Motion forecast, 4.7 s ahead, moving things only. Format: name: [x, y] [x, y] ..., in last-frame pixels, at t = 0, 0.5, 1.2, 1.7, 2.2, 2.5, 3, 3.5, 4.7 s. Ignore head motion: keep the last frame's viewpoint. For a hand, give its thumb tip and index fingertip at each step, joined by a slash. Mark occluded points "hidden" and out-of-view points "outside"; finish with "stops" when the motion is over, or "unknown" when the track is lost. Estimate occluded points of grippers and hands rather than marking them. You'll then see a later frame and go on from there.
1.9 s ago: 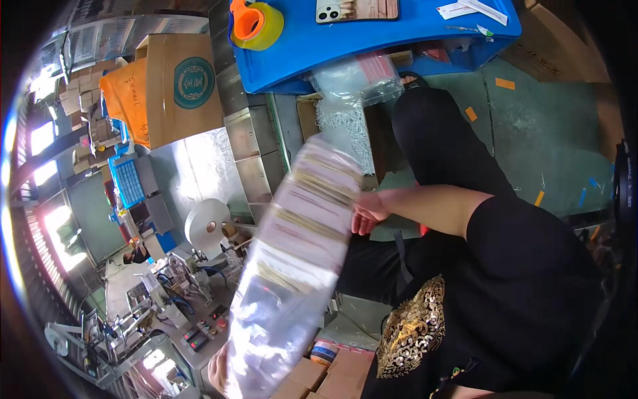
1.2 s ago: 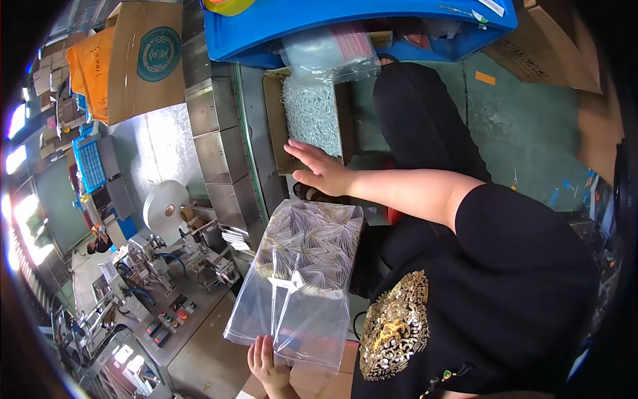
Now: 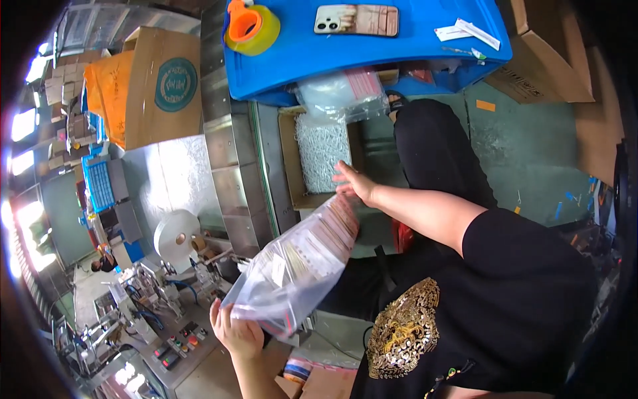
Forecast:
clear zip bag of packets: [297, 267] [301, 169] [327, 155] [340, 148] [341, 141] [334, 138] [328, 141] stops
left hand: [251, 311]/[245, 308] [292, 182]/[287, 188] [326, 201]/[302, 187] [331, 199]/[298, 187] [329, 201]/[298, 185] [320, 201]/[287, 186] [265, 254]/[256, 252] [261, 256]/[246, 256] [367, 260]/[344, 248]
right hand: [340, 163]/[335, 172] [342, 164]/[342, 154] [319, 178]/[324, 163] [330, 177]/[335, 164] [344, 132]/[338, 120] [350, 142]/[337, 127] [412, 145]/[397, 124] [417, 149]/[406, 129] [410, 188]/[398, 166]

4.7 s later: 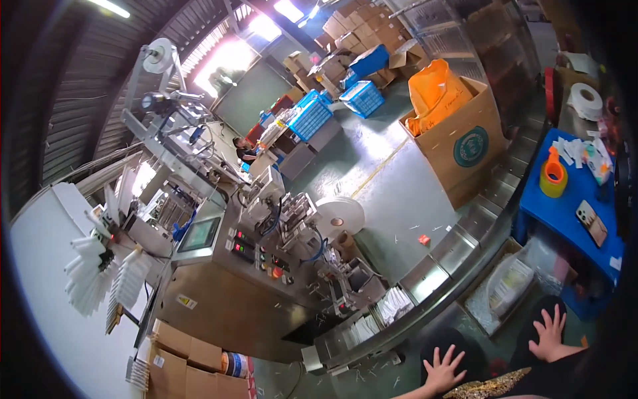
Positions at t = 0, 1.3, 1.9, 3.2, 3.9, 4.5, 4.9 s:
thin metal rod: hidden [130, 311] [137, 320] [75, 322] stops
row of white hanging tags: hidden [128, 305] [128, 305] [128, 305] [144, 300] [98, 318] [116, 321]
left hand: [464, 371]/[463, 351] outside [144, 326]/[144, 323] [131, 316]/[133, 313] [138, 293]/[141, 287] [140, 296]/[146, 290] [135, 304]/[137, 301]
right hand: [531, 346]/[538, 328] [163, 321]/[159, 314] [175, 300]/[176, 289] [100, 348]/[95, 340] [96, 341]/[91, 334] [99, 350]/[95, 341] [102, 349]/[98, 341]

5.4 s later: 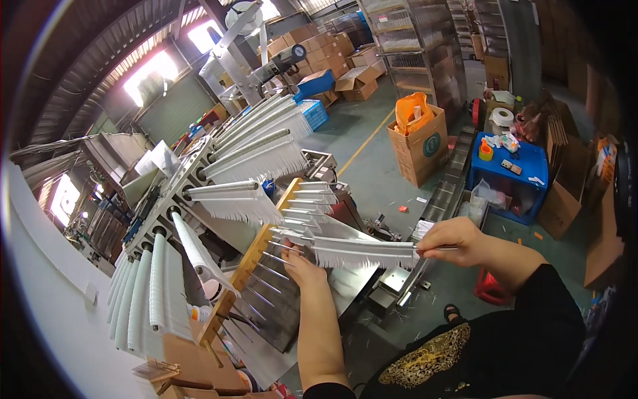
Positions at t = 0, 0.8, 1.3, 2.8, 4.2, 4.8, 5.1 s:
thin metal rod: [374, 245] [366, 241] [363, 243] [424, 166] [302, 85] [259, 112] [260, 110]
row of white hanging tags: [363, 253] [357, 250] [354, 250] [424, 178] [306, 89] [261, 116] [261, 115]
left hand: [293, 247]/[291, 238] [301, 245]/[302, 243] [297, 247]/[293, 243] [359, 243]/[326, 211] [343, 295]/[317, 287] [341, 287]/[316, 280] [341, 289]/[318, 283]
right hand: [428, 258]/[423, 249] [419, 257]/[416, 249] [417, 256]/[414, 248] [494, 139]/[484, 146] [335, 60]/[332, 65] [287, 86]/[284, 94] [286, 88]/[286, 96]

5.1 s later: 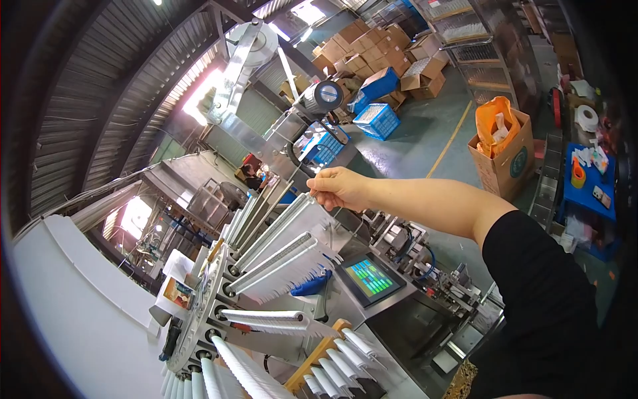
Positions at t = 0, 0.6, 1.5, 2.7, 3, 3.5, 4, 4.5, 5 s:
thin metal rod: [275, 226] [277, 225] [445, 380] outside outside outside outside outside outside
row of white hanging tags: hidden hidden [324, 375] [334, 377] [341, 384] outside outside outside outside
left hand: outside outside outside/[337, 398] [317, 375]/[320, 366] [331, 383]/[333, 372] [322, 364]/[326, 351] [347, 374]/[343, 362] [341, 369]/[343, 355] outside/[364, 392]
right hand: [312, 177]/[314, 190] [316, 179]/[320, 187] [542, 336]/[534, 336] outside outside outside outside outside unknown

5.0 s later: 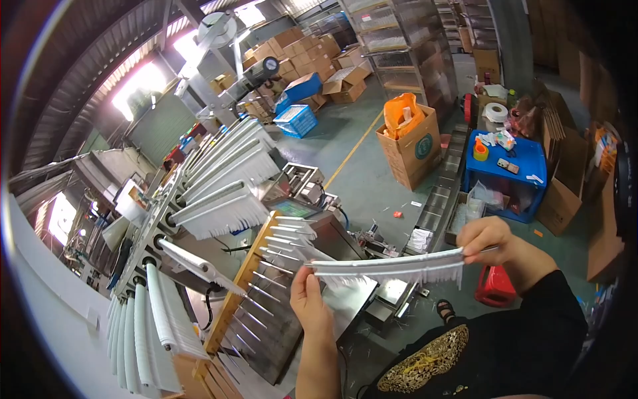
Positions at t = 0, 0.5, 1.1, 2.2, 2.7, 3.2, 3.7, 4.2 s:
thin metal rod: [392, 261] [442, 261] [437, 245] [361, 124] [282, 96] [264, 104] [233, 131] [220, 142]
row of white hanging tags: [389, 269] [427, 267] [433, 256] [361, 131] [284, 102] [268, 110] [236, 137] [219, 150]
left hand: [312, 275]/[307, 263] [330, 288]/[322, 281] [329, 294]/[324, 286] [366, 302]/[340, 281] [351, 321]/[326, 317] [350, 329]/[330, 324] [347, 336]/[327, 332] [345, 354]/[328, 347]
right hand: [467, 266]/[468, 257] [496, 261]/[462, 237] [507, 203]/[492, 202] [416, 91]/[408, 98] [320, 72]/[316, 76] [295, 77]/[291, 82] [258, 101]/[255, 108] [241, 117]/[242, 123]

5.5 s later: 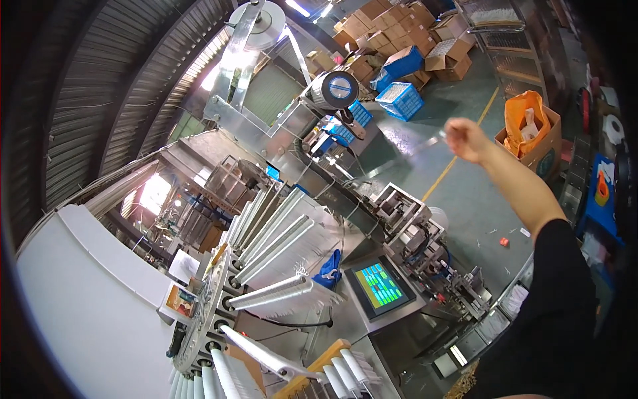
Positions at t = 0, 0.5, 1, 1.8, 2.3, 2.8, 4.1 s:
thin metal rod: [397, 161] outside [330, 385] hidden hidden hidden hidden
left hand: outside outside outside/[306, 397] unknown
right hand: [453, 124]/[451, 132] [443, 392]/[436, 395] [467, 390]/[463, 387] unknown

